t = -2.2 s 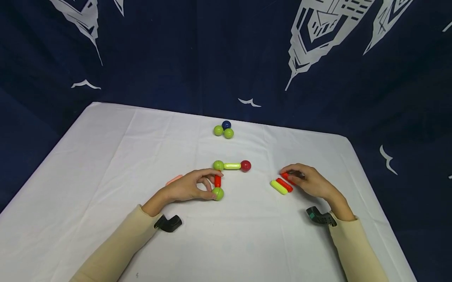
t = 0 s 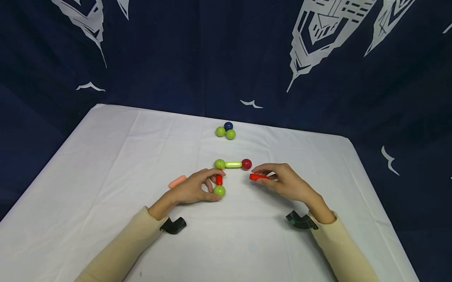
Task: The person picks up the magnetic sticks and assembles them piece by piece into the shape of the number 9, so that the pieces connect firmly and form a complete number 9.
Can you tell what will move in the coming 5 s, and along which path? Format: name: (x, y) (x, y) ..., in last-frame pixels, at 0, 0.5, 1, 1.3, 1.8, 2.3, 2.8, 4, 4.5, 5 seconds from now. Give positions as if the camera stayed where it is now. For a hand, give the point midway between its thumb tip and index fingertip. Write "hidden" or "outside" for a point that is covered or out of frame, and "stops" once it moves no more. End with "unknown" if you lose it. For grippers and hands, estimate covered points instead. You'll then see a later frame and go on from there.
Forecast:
red magnetic stick: (258, 177) (243, 184) (235, 189) stops
right hand: (260, 179) (243, 185) (236, 191) (235, 191) (235, 191) (236, 192) (237, 191) (242, 146) (239, 134) (237, 138)

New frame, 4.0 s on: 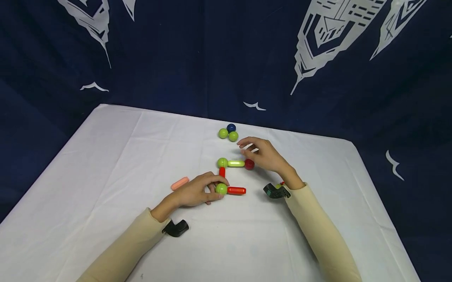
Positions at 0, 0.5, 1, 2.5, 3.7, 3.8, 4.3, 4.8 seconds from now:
green magnetic ball: (233, 136) (233, 136) (235, 140) (248, 150) (259, 184) (258, 185) (255, 188) (253, 189)
right hand: (245, 148) (242, 135) (240, 140) (253, 150) (261, 186) (260, 186) (257, 191) (255, 192)

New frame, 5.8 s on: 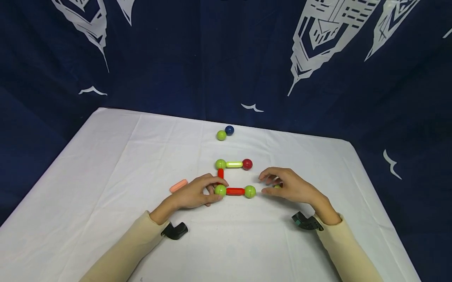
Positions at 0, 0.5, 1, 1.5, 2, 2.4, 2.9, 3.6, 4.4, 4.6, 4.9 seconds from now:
red magnetic stick: (287, 188) (287, 188) (287, 188) (287, 183) (280, 179) (268, 171) (255, 173) (250, 175) stops
right hand: (266, 186) (280, 179) (287, 183) (286, 180) (280, 175) (271, 166) (259, 167) (256, 167) stops

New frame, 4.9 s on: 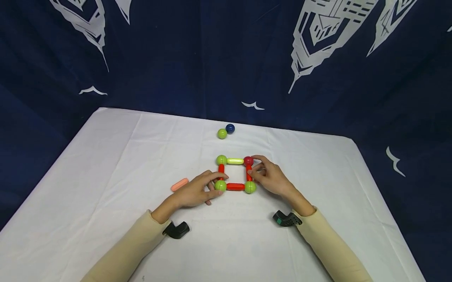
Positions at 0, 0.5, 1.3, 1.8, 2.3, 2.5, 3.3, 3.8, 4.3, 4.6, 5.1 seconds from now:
yellow-green magnetic stick: (284, 190) (284, 190) (284, 190) (284, 190) (282, 189) (281, 189) (277, 191) (266, 195) (260, 196) (258, 199) (255, 199)
right hand: (255, 165) (256, 165) (277, 179) (282, 187) (282, 188) (282, 188) (277, 188) (267, 189) (261, 188) stops

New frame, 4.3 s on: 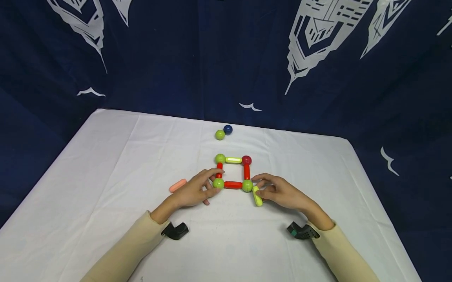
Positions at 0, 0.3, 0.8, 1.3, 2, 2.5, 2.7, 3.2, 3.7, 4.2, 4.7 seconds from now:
yellow-green magnetic stick: (257, 196) (255, 199) (252, 199) (250, 200) stops
left hand: (227, 182) (227, 182) (227, 182) (227, 182) (227, 182) (227, 182) (227, 182) (226, 182) (220, 156) (222, 132) (225, 132)

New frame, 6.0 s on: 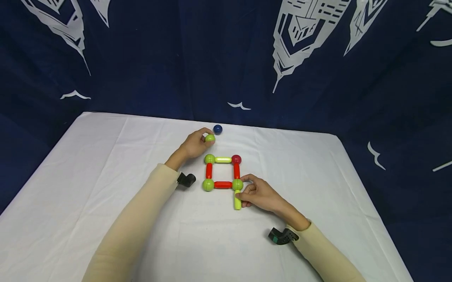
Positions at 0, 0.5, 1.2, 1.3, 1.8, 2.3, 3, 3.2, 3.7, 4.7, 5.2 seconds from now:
green magnetic ball: (210, 139) (218, 166) (228, 214) (232, 217) (236, 217) stops
left hand: (218, 139) (227, 169) (237, 216) (241, 217) (247, 216) (247, 215) (245, 213) (239, 207) (202, 192) (176, 192) (175, 187)

